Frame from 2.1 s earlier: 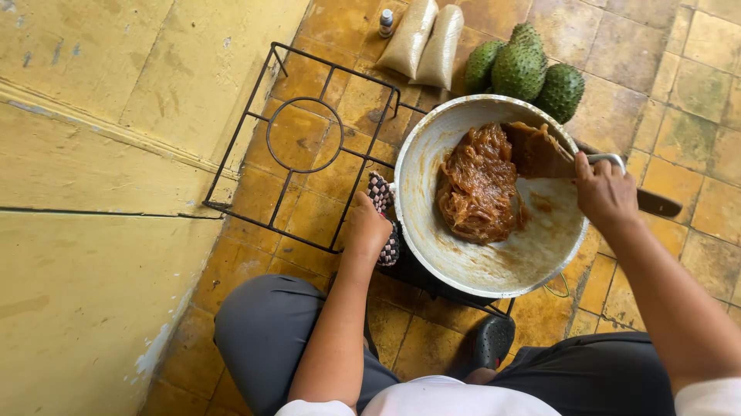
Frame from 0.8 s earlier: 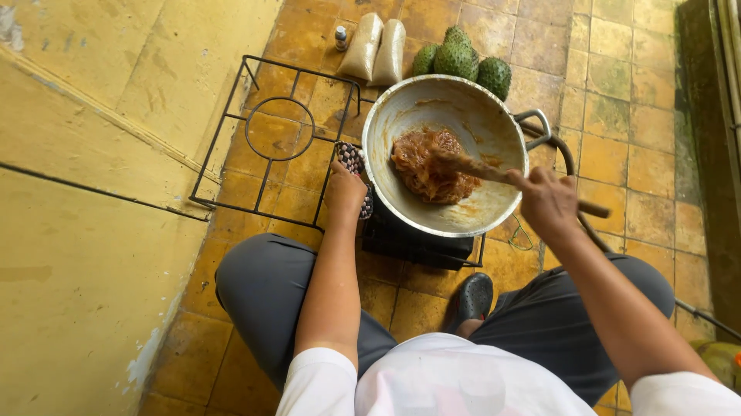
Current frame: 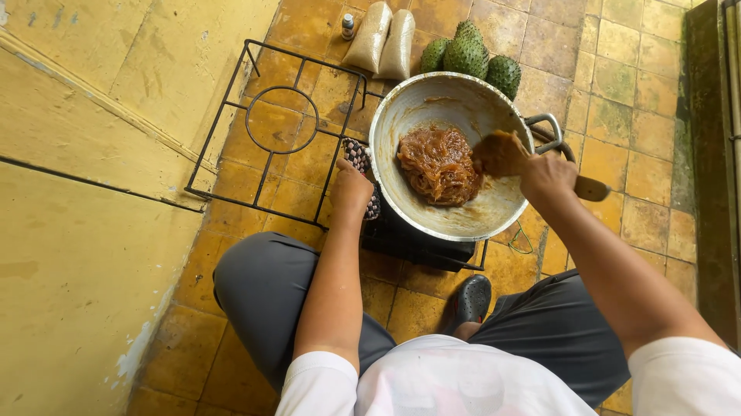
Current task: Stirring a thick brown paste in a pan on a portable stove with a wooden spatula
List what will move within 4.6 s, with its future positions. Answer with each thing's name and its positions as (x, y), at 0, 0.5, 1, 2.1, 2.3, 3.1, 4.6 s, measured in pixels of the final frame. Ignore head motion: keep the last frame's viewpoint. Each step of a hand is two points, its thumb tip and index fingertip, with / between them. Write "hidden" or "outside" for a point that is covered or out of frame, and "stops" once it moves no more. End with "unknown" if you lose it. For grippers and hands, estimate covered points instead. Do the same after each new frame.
wooden spatula: (528, 165) (525, 161) (536, 147) (546, 141) (519, 170) (450, 151) (485, 198)
checkered pot holder: (361, 168) (360, 170) (361, 174) (363, 171) (363, 172) (361, 170) (398, 151)
left hand: (359, 177)/(348, 171) (360, 185)/(348, 173) (359, 184)/(347, 177) (361, 184)/(349, 177) (360, 185)/(349, 176) (356, 176)/(346, 172) (399, 155)/(386, 145)
right hand: (534, 173)/(539, 178) (536, 174)/(532, 177) (550, 172)/(545, 155) (560, 161)/(561, 152) (534, 194)/(529, 188) (465, 159)/(442, 161) (509, 192)/(520, 195)

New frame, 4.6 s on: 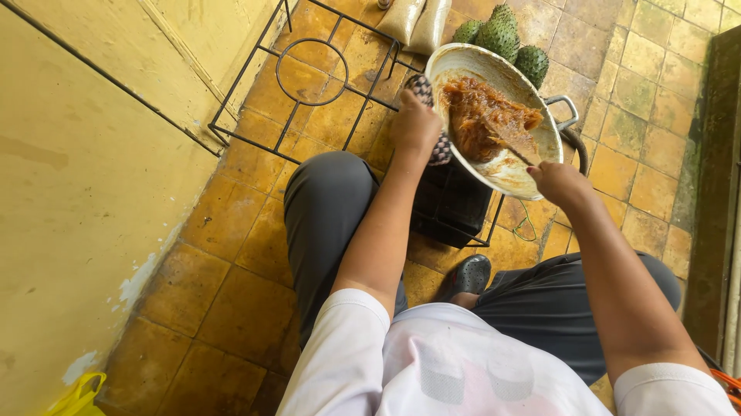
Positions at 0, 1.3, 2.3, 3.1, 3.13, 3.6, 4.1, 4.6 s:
wooden spatula: (516, 154) (555, 136) (555, 136) (555, 136) (555, 136) (555, 136) (555, 136) (524, 180)
two-handled metal pan: (493, 120) (504, 111) (504, 109) (504, 110) (504, 111) (492, 119) (484, 127) (478, 127)
checkered pot holder: (428, 112) (444, 113) (446, 114) (444, 113) (445, 114) (410, 131) (391, 129) (386, 129)
left hand: (429, 115)/(417, 105) (442, 100)/(426, 99) (449, 103)/(426, 94) (446, 103)/(424, 97) (445, 103)/(424, 97) (410, 129)/(395, 121) (389, 129)/(378, 125) (386, 128)/(374, 127)
right hand: (530, 167)/(539, 173) (419, 240)/(427, 238) (427, 239)/(426, 234) (433, 242)/(425, 233) (433, 241)/(425, 233) (427, 247)/(427, 246) (432, 254)/(431, 249) (530, 226)/(541, 198)

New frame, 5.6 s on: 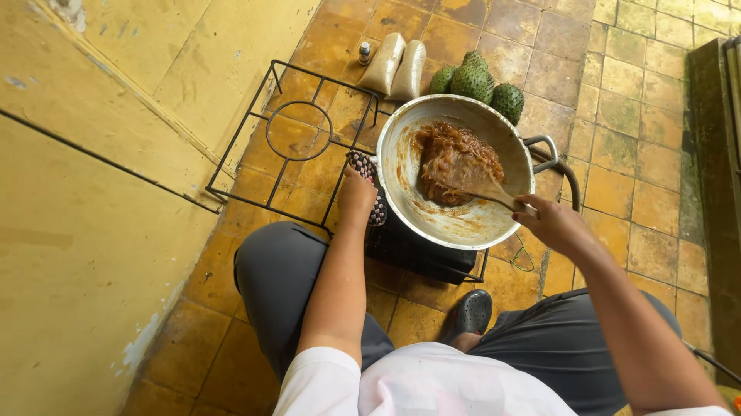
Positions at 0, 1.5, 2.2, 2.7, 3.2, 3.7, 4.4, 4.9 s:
wooden spatula: (499, 195) (463, 202) (511, 193) (526, 172) (499, 135) (492, 183) (490, 186) (517, 169)
two-handled metal pan: (455, 171) (453, 170) (455, 172) (454, 167) (453, 153) (452, 181) stops
checkered pot holder: (368, 179) (369, 182) (367, 185) (369, 185) (370, 183) (365, 197) stops
left hand: (368, 180)/(355, 178) (366, 184)/(355, 182) (366, 183)/(348, 179) (363, 191)/(354, 183) (365, 184)/(356, 178) (354, 203)/(345, 190) stops
right hand: (516, 220)/(516, 205) (497, 228)/(478, 247) (535, 221)/(536, 217) (541, 208)/(547, 190) (519, 177)/(523, 162) (530, 218)/(518, 209) (536, 211)/(534, 200) (555, 199)/(563, 187)

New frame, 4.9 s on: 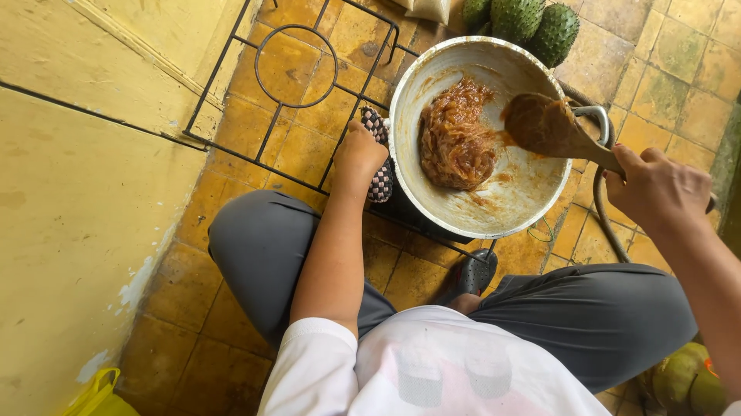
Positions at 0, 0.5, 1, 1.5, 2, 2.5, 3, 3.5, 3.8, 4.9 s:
wooden spatula: (588, 148) (513, 203) (482, 146) (554, 173) (531, 185) (509, 202) (495, 144) (570, 176) (530, 208) (442, 140)
right hand: (605, 169)/(616, 153) (525, 221)/(536, 214) (492, 148)/(471, 159) (568, 187)/(531, 195) (559, 219)/(556, 213) (516, 219)/(523, 216) (508, 143)/(480, 147) (587, 195)/(551, 196) (543, 219)/(510, 222) (435, 151)/(432, 163)

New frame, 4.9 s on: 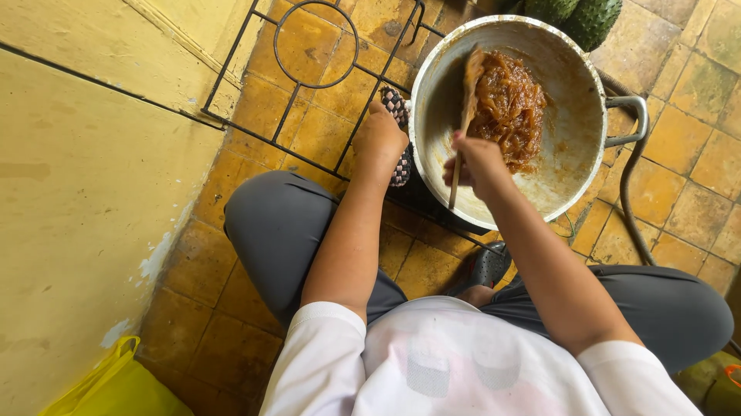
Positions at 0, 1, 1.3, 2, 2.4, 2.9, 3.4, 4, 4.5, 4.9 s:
wooden spatula: (464, 127) (600, 171) (588, 184) (595, 213) (578, 195) (552, 199) (482, 170) (558, 203) (570, 220) (597, 206)
right hand: (456, 139)/(452, 151) (622, 180)/(637, 195) (608, 202)/(604, 212) (623, 220)/(628, 224) (604, 204)/(603, 202) (575, 205)/(575, 206) (491, 188)/(484, 192) (578, 219)/(542, 221) (590, 235)/(567, 245) (618, 219)/(626, 232)

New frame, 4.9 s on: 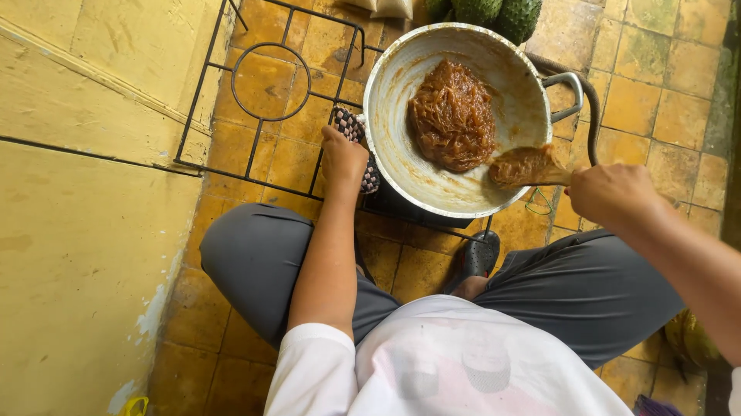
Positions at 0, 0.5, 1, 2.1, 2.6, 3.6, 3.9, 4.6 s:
wooden spatula: (559, 176) (555, 114) (482, 82) (580, 129) (563, 135) (465, 140) (497, 158) (490, 174)
right hand: (580, 184)/(592, 195) (561, 128)/(571, 97) (515, 81)/(495, 77) (621, 135)/(605, 121) (574, 146)/(581, 129) (477, 140)/(451, 150) (509, 157)/(481, 172) (503, 165)/(496, 206)

